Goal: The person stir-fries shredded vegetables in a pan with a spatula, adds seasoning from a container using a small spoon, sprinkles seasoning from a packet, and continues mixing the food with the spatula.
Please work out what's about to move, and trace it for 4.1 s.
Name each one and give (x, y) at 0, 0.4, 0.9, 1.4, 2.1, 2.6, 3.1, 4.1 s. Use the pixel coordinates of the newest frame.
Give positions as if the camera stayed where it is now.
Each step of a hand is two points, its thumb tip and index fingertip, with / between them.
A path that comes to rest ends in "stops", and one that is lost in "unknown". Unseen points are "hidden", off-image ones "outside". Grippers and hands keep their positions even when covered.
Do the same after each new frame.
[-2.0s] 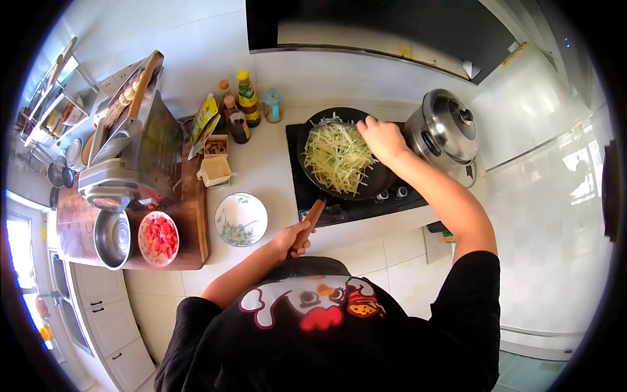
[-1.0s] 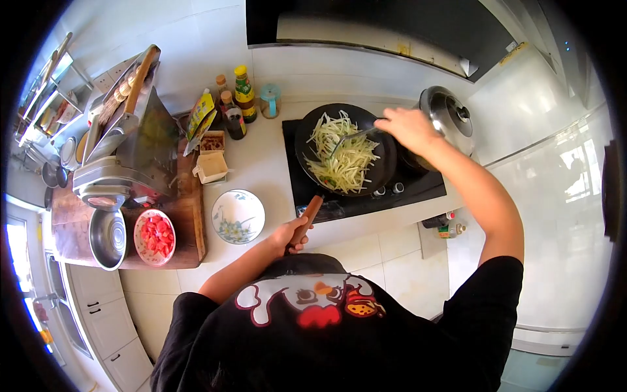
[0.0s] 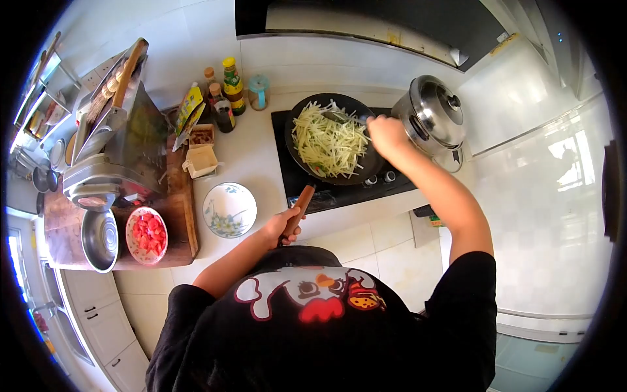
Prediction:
metal spatula with dark handle: (353, 120) (340, 142) (328, 94) (369, 130) (369, 150) (387, 144) (345, 175) (374, 175)
left hand: (296, 209)/(303, 219) (295, 209)/(303, 219) (297, 207)/(303, 218) (294, 205)/(298, 217) (293, 201)/(296, 214) (291, 210)/(288, 208) (298, 210)/(294, 210) (296, 211)/(295, 211)
right hand: (376, 130)/(377, 128) (376, 141)/(376, 141) (358, 82)/(351, 82) (394, 112)/(392, 114) (384, 166)/(389, 168) (413, 157)/(420, 156) (357, 182)/(357, 193) (395, 184)/(388, 194)

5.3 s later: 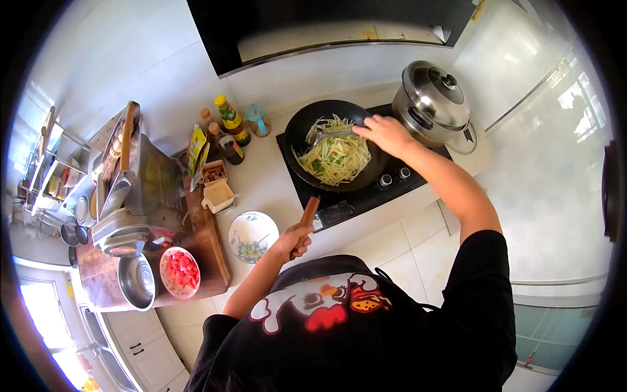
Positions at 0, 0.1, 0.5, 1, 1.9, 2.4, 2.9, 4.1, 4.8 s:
metal spatula with dark handle: (341, 133) (344, 125) (352, 121) (370, 135) (378, 147) (365, 131) (364, 160) (365, 170) (365, 170)
cream seasoning container: (218, 196) (218, 196) (218, 196) (218, 196) (218, 196) (218, 196) (218, 196) (227, 214) (259, 218)
left hand: (311, 228)/(310, 229) (311, 228)/(310, 230) (312, 229)/(311, 230) (315, 228)/(314, 230) (316, 230)/(320, 233) (316, 231)/(320, 233) (298, 232)/(308, 239) (214, 234)/(210, 223) (242, 239)/(237, 229)
right hand: (373, 133)/(358, 126) (376, 128)/(358, 120) (378, 125)/(363, 118) (410, 145)/(399, 135) (400, 149)/(398, 145) (393, 134)/(389, 129) (392, 197)/(386, 174) (261, 216)/(266, 213) (287, 216)/(291, 214)

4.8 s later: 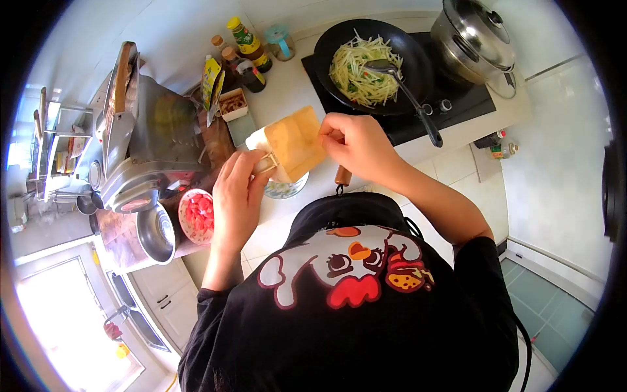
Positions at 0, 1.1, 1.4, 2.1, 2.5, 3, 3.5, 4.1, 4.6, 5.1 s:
metal spatula with dark handle: (408, 95) (408, 95) (408, 95) (408, 95) (408, 95) (408, 95) (408, 95) (408, 95) (408, 95) (404, 82)
cream seasoning container: (289, 144) (314, 131) (318, 124) (298, 112) (293, 110) (297, 113) (300, 110) (281, 124) (238, 129) (239, 126)
small seasoning spoon: hidden hidden (349, 122) (376, 25) (349, 35) (339, 69) (328, 104) (323, 61) hidden hidden
left hand: (267, 172)/(261, 159) (295, 156)/(287, 142) (298, 149)/(291, 138) (288, 131)/(281, 130) (283, 131)/(275, 124) (283, 139)/(277, 128) (286, 133)/(277, 125) (272, 142)/(264, 135) (224, 140)/(224, 135) (240, 140)/(236, 132)
right hand: (325, 140)/(329, 138) (346, 142)/(347, 137) (355, 123)/(357, 129) (391, 33)/(394, 37) (373, 48)/(375, 45) (331, 116)/(335, 115) (343, 98)/(346, 104) (349, 79)/(346, 72) (372, 99)/(365, 84) (428, 121)/(429, 93)

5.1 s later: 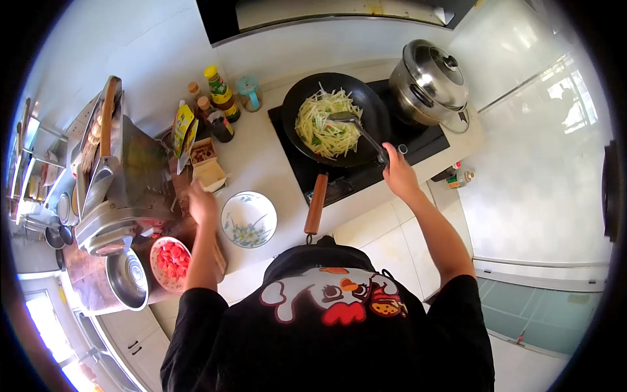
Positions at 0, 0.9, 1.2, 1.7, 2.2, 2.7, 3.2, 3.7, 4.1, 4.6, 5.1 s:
metal spatula with dark handle: (364, 134) (390, 115) (376, 140) (365, 114) (341, 130) (341, 104) (349, 108) (350, 134) (358, 107) (359, 97) (350, 122)
shredded vegetables: (327, 124) (332, 120) (328, 119) (321, 115) (327, 121) (329, 119) (333, 117) (341, 124) stops
left hand: (212, 190)/(208, 182) (317, 204)/(326, 207) (317, 203)/(325, 206) (315, 203)/(324, 207) (311, 204)/(320, 208) (312, 203)/(322, 207) stops
right hand: (387, 169)/(388, 144) (416, 130)/(420, 136) (391, 142)/(391, 153) (380, 125)/(388, 127) (380, 140)/(379, 139) (369, 116)/(368, 114) (380, 109)/(381, 110) (391, 132)/(391, 132) (382, 122)/(381, 123) (389, 104)/(390, 105) (389, 120)/(388, 121)

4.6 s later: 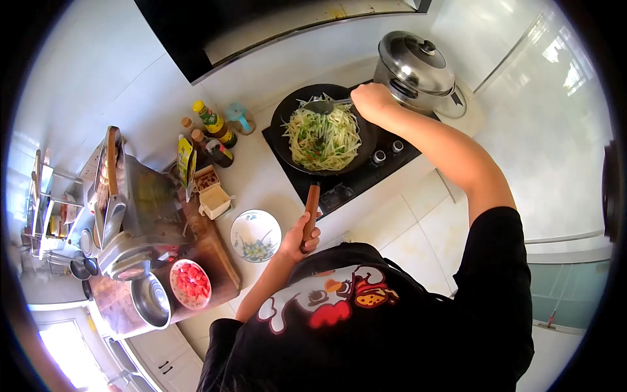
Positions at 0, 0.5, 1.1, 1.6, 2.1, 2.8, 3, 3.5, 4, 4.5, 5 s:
metal spatula with dark handle: (333, 104) (329, 130) (336, 137) (377, 113) (355, 128) (335, 91) (316, 95) (346, 131) (328, 114) (325, 118) (321, 139)
right hand: (361, 104)/(364, 106) (363, 121)/(364, 121) (370, 129)/(371, 130) (404, 120)/(408, 125) (373, 139)/(383, 136) (356, 85)/(358, 75) (337, 82)/(335, 74) (376, 122)/(375, 112) (354, 120)/(355, 120) (350, 108)/(352, 109) (350, 130)/(352, 130)

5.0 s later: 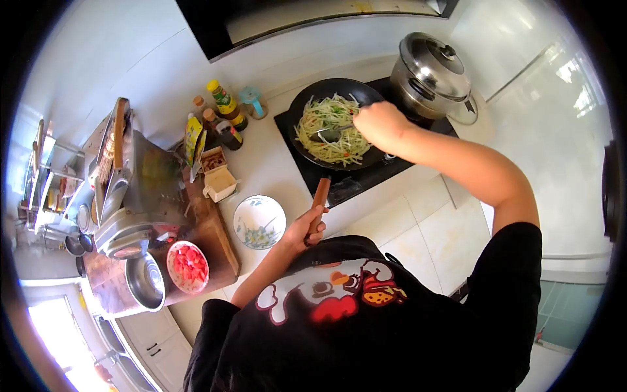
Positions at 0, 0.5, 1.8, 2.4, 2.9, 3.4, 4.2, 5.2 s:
metal spatula with dark handle: (339, 129) (364, 137) (367, 157) stops
yellow and white seasoning packet: (198, 154) (198, 154) (293, 149) (311, 164) (360, 75) (362, 76) (360, 77) (349, 98)
left hand: (318, 207)/(326, 213) (303, 205)/(319, 211) (282, 113)/(287, 136) (354, 86)/(361, 102) (367, 112)/(359, 98) (369, 111)/(367, 103) (366, 114)/(370, 111) (356, 128)/(357, 127)
right hand: (371, 124)/(372, 124) (391, 170)/(388, 148) (368, 154)/(322, 165) (373, 167)/(355, 170) (388, 98)/(390, 93) (379, 96)/(382, 94) (371, 101)/(376, 100) (366, 115)/(371, 114)

